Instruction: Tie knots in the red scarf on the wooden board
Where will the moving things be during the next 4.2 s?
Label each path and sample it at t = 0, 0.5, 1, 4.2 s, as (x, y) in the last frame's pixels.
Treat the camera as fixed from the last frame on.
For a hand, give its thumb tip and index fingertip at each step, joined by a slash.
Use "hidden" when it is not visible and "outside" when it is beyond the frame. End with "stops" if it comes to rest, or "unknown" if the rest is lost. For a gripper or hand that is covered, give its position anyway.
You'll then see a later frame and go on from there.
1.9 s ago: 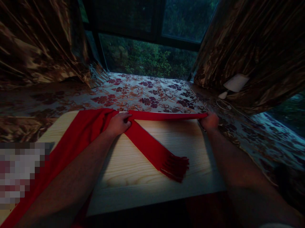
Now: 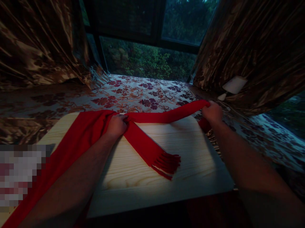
red fringed scarf: (142, 141) (141, 141) (142, 140) (139, 133)
left hand: (124, 123)/(128, 117) (120, 116)/(120, 117) (121, 120)/(117, 112) (153, 175)/(160, 154)
right hand: (204, 106)/(204, 106) (200, 105)/(203, 107) (198, 107)/(199, 108) (176, 129)/(176, 132)

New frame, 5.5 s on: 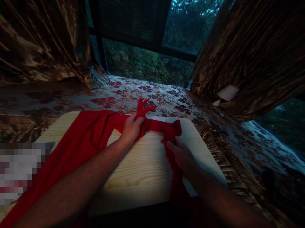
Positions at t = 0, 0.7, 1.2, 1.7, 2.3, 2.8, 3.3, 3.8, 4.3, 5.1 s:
red fringed scarf: (155, 126) (153, 140) (154, 149) (153, 147) (154, 147) (153, 148) (153, 147) (151, 148) (150, 147) (149, 145)
right hand: (165, 141)/(165, 140) (150, 153)/(157, 160) (164, 118)/(165, 120) (165, 116)/(165, 117) unknown

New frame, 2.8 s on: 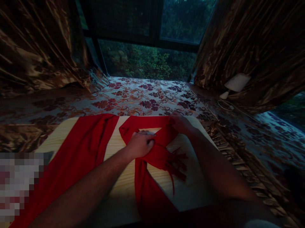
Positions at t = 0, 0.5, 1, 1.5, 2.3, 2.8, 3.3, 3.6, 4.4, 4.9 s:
red fringed scarf: (156, 151) (156, 150) (154, 151) (153, 150) (151, 148) (152, 145) (149, 145) (146, 145) (147, 147) (146, 149)
left hand: (153, 140)/(157, 137) (152, 138)/(148, 130) (148, 138)/(143, 134) (144, 132)/(135, 132) (146, 132)/(137, 130) (147, 132)/(137, 130) (145, 132)/(139, 131) (142, 148)/(137, 148) (150, 162)/(150, 155) (134, 190)/(142, 182)
right hand: (173, 123)/(170, 121) (175, 124)/(174, 122) (176, 121)/(177, 121) (180, 125)/(177, 123) (154, 151)/(156, 151) (159, 152)/(154, 144) (149, 159)/(146, 153) (156, 153)/(151, 152) (156, 153)/(154, 153) (157, 151)/(155, 152)

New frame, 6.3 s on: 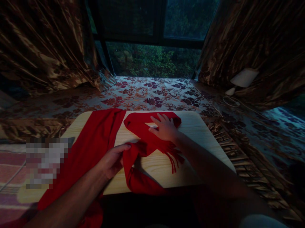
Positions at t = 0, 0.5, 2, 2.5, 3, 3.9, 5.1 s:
red fringed scarf: (150, 137) (148, 134) (153, 134) (158, 130) (158, 130) (165, 130) (168, 132)
left hand: (133, 149)/(137, 146) (132, 135)/(135, 132) (144, 124)/(146, 125) (153, 118)/(155, 120) (154, 121)/(156, 120) (157, 121)/(158, 127) (162, 135)/(164, 126)

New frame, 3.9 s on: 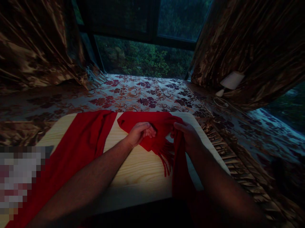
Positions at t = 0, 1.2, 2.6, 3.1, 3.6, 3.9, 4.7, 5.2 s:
left hand: (151, 125)/(153, 131) (157, 139)/(159, 129) (156, 138)/(158, 129) (156, 138)/(157, 128) (156, 138)/(156, 127) (156, 139)/(156, 127) (156, 138)/(156, 127) (154, 136)/(155, 124)

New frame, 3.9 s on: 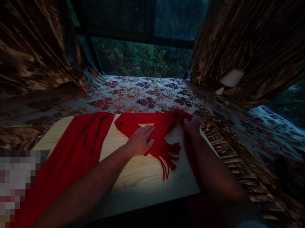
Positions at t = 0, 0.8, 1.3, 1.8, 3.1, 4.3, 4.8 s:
red fringed scarf: (159, 132) (159, 132) (159, 132) (155, 134) (152, 127) (149, 133) (149, 137)
left hand: (154, 140)/(154, 128) (154, 140)/(154, 128) (152, 137)/(153, 125) (137, 137)/(131, 133) (149, 138)/(147, 130) (144, 137)/(142, 125) (140, 134)/(141, 129)
right hand: (185, 119)/(189, 115) (183, 117)/(182, 117) (181, 119)/(181, 118) (171, 123)/(173, 121) (156, 118)/(155, 115) (151, 126)/(149, 124) (146, 126)/(146, 130)

